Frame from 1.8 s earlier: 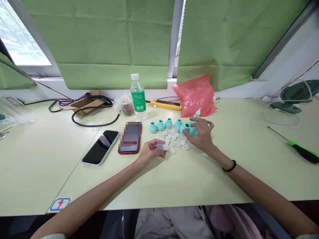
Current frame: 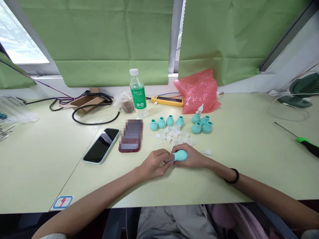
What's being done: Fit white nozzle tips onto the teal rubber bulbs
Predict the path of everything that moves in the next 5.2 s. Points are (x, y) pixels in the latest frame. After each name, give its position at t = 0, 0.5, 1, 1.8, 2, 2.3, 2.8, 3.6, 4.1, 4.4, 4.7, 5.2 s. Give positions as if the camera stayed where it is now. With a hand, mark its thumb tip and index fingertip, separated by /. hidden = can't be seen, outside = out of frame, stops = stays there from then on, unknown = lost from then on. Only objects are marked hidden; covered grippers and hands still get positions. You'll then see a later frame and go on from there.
teal rubber bulb: (180, 155) (191, 150) (190, 151) (190, 153) (190, 154) (188, 156) (188, 156) (220, 120) (218, 123) stops
clear plastic connector: (170, 157) (179, 146) (181, 145) (180, 150) (180, 150) (179, 153) (180, 153) (225, 114) (223, 116) stops
white nozzle tip: hidden hidden hidden (174, 147) (174, 148) (175, 150) (175, 150) (228, 110) (225, 113) stops
left hand: (172, 163)/(174, 160) (165, 140)/(168, 134) (168, 138)/(169, 133) (174, 148)/(177, 144) (174, 147)/(177, 145) (175, 149)/(176, 148) (175, 150)/(176, 150) (174, 154)/(176, 149) (173, 152)/(173, 149) (173, 150)/(171, 149) (171, 152)/(174, 149) (175, 152)/(173, 144)
right hand: (176, 164)/(174, 160) (182, 152)/(182, 154) (185, 150)/(183, 152) (182, 155)/(180, 153) (182, 156)/(181, 155) (181, 158)/(182, 158) (181, 159)/(183, 160) (222, 116)/(222, 114) (220, 119)/(229, 109) (185, 145)/(182, 137) (180, 145)/(179, 141) (178, 150)/(175, 146)

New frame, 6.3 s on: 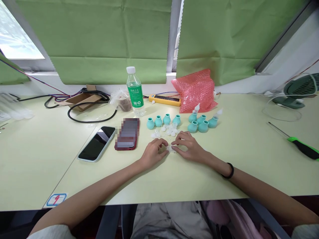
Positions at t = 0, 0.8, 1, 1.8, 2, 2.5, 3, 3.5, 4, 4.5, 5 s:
teal rubber bulb: (176, 120) (176, 120) (176, 120) (176, 120) (176, 120) (176, 120) (176, 120) (178, 115) (178, 147) (178, 148) (178, 150)
clear plastic connector: (169, 149) (170, 148) (170, 148) (169, 146) (169, 145) (169, 145) (166, 141) (165, 139) (167, 141) (169, 144) (169, 149)
left hand: (167, 151)/(168, 146) (167, 150)/(171, 147) (167, 151)/(171, 148) (171, 150)/(170, 146) (171, 150)/(170, 144) (168, 147)/(167, 144) (165, 140)/(168, 138) (165, 140)/(166, 137) (166, 141)/(169, 142) (170, 146)/(171, 149) (172, 151)/(172, 153)
right hand: (174, 147)/(172, 146) (175, 151)/(172, 148) (174, 151)/(171, 148) (173, 150)/(170, 144) (174, 150)/(171, 144) (179, 139)/(178, 131) (180, 124)/(179, 116) (178, 116)/(180, 114) (173, 147)/(173, 143) (176, 148)/(174, 147) (174, 156)/(177, 156)

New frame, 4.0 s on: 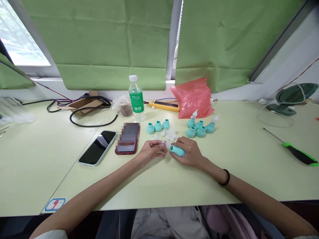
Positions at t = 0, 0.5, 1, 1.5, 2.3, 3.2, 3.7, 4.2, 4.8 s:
teal rubber bulb: (177, 151) (177, 152) (177, 154) (178, 157) (156, 155) (159, 154) (159, 156) (160, 159) (180, 124)
clear plastic connector: (166, 145) (169, 148) (169, 153) (169, 155) (162, 144) (166, 152) (167, 153) (167, 156) (183, 118)
white nozzle tip: hidden hidden hidden hidden (171, 138) (172, 149) (171, 150) (172, 154) (185, 115)
left hand: (166, 145)/(169, 146) (170, 150)/(170, 153) (171, 154)/(172, 156) (173, 158)/(175, 156) (161, 141)/(165, 145) (170, 152)/(169, 160) (170, 155)/(171, 156) (169, 157)/(171, 155) (162, 152)/(167, 143)
right hand: (172, 151)/(172, 147) (176, 152)/(174, 151) (173, 160)/(176, 160) (173, 168)/(175, 165) (172, 140)/(173, 139) (177, 152)/(172, 147) (176, 154)/(170, 149) (175, 156)/(170, 151) (186, 111)/(187, 115)

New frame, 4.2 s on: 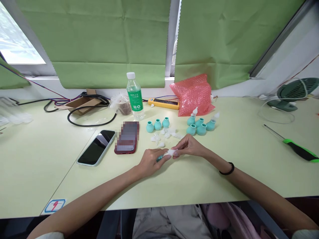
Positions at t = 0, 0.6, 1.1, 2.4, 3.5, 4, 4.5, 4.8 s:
teal rubber bulb: (159, 158) (180, 122) (180, 125) stops
clear plastic connector: (166, 155) (182, 116) hidden (182, 119) stops
white nozzle tip: (172, 153) (184, 113) stops
clear plastic connector: hidden hidden hidden (156, 143) (157, 140) (159, 139) (160, 144) (162, 146)
left hand: (169, 156)/(171, 154) (161, 151)/(166, 142) (158, 149)/(164, 143) (159, 145)/(158, 142) (156, 141)/(159, 137) (157, 143)/(161, 137) (158, 146)/(162, 143) (161, 148)/(165, 146)
right hand: (175, 155)/(170, 150) (186, 109)/(186, 112) (179, 126)/(179, 124) (171, 145)/(166, 145) (173, 140)/(168, 138) (171, 142)/(169, 140) (169, 146)/(167, 143) (169, 146)/(167, 143)

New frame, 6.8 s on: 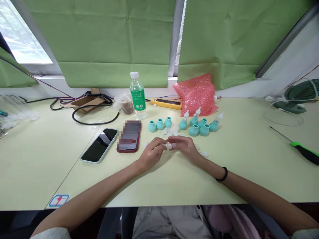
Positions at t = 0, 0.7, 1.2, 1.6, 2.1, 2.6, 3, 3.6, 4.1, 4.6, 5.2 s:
teal rubber bulb: (152, 126) (152, 126) (152, 126) (152, 126) (152, 126) (152, 126) (151, 125) (160, 146) (159, 152) stops
clear plastic connector: (169, 145) (169, 144) (169, 144) (170, 145) (171, 146) (170, 145) (176, 139) (179, 145) (173, 153) (171, 153) (171, 157)
left hand: (163, 148)/(168, 151) (167, 149)/(169, 140) (167, 149)/(169, 141) (168, 151)/(169, 142) (168, 152)/(170, 143) (168, 150)/(169, 141) (154, 127)/(150, 118) (166, 151)/(167, 143) (170, 159)/(167, 155) (169, 159)/(166, 157) (169, 162)/(164, 162)
right hand: (173, 146)/(169, 140) (172, 150)/(169, 141) (172, 149)/(169, 141) (172, 153)/(169, 142) (172, 152)/(169, 143) (172, 151)/(169, 143) (177, 144)/(175, 138) (181, 147)/(179, 143) (176, 159)/(172, 151) (176, 155)/(172, 151) (176, 158)/(172, 155)

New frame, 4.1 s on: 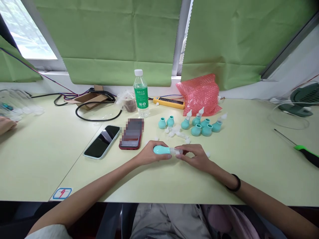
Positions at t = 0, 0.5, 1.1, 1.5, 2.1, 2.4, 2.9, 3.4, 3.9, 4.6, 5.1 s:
teal rubber bulb: (161, 150) (161, 150) (161, 152) (163, 155) (165, 157) (165, 158) (167, 159) (166, 158) (161, 154) (160, 153) (161, 157)
white nozzle tip: hidden hidden hidden (188, 141) (188, 141) (188, 141) (188, 141) (188, 141) (188, 139) (177, 150) (176, 154)
left hand: (172, 157)/(169, 153) (171, 158)/(168, 155) (172, 160)/(166, 160) (172, 163)/(168, 159) (173, 164)/(170, 159) (174, 163)/(171, 158) (176, 164)/(171, 156) (175, 163)/(173, 155) (171, 156)/(170, 151) (172, 155)/(171, 153) (172, 159)/(172, 152)
right hand: (178, 157)/(174, 150) (178, 154)/(174, 150) (178, 157)/(174, 153) (176, 160)/(175, 160) (176, 159)/(179, 165) (175, 157)/(179, 164) (174, 154)/(180, 163) (174, 148)/(180, 163) (189, 141)/(190, 139) (181, 154)/(177, 148) (182, 158)/(177, 155)

